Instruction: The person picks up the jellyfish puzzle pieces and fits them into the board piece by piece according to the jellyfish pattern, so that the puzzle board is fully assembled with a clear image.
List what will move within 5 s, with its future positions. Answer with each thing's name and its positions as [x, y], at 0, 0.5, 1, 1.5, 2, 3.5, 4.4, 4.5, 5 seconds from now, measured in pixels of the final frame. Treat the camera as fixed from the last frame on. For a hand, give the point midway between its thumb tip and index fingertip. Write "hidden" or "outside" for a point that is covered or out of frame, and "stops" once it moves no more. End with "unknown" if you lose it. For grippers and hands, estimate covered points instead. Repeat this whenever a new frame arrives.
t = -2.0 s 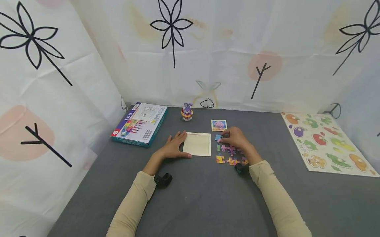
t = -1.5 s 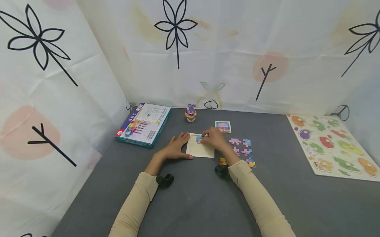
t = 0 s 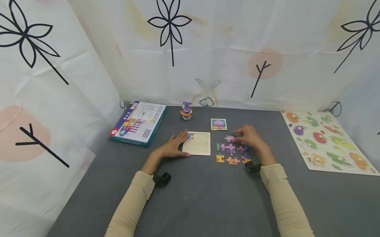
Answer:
pink and blue edge puzzle piece: [230, 138] [230, 138] [220, 133] [197, 137] stops
blue corner puzzle piece with pink patch: [242, 140] [242, 140] [242, 140] [242, 140] [242, 140] [243, 139] [241, 136] [236, 134] [207, 137]
right hand: [233, 137] [233, 138] [222, 134] [199, 137] [196, 137] [244, 140] [242, 136] [238, 134] [207, 137]

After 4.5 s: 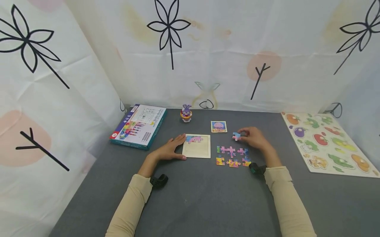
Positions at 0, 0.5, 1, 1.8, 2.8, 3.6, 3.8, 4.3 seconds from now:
blue corner puzzle piece with pink patch: [236, 136] [207, 139] stops
green and pink edge puzzle piece: [220, 149] [220, 149] [220, 149] [220, 149] [212, 145] [189, 145] stops
right hand: [238, 137] [207, 139] [202, 141] [220, 147] [212, 146] [187, 144] [186, 144] [206, 140]

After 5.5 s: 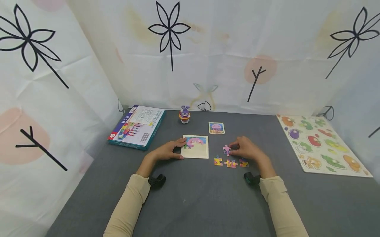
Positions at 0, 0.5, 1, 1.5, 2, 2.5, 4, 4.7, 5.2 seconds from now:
pink cross-shaped puzzle piece: [227, 150] [198, 148] [194, 146] stops
pink and teal edge puzzle piece: [240, 152] [240, 152] [240, 152] [240, 152] [240, 152] [240, 151] [203, 145] stops
right hand: [229, 151] [199, 148] [193, 147] [195, 146] [238, 147] [243, 152] [200, 146] [211, 152] [218, 161]

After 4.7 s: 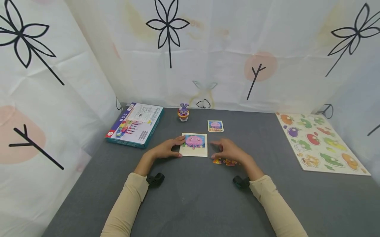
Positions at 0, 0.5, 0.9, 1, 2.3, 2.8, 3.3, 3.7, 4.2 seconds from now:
yellow-orange corner puzzle piece: [217, 161] [217, 159] [215, 158] [213, 157] [185, 150] stops
right hand: [210, 150] [217, 160] [216, 160] [215, 159] [184, 150] [184, 149] [187, 148] [219, 152] [230, 161]

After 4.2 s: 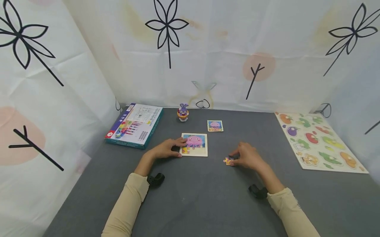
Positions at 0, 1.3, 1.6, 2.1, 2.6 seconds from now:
orange and pink edge puzzle piece: [229, 161] [194, 151] stops
right hand: [229, 161] [195, 152] [191, 152] [196, 150] [242, 158]

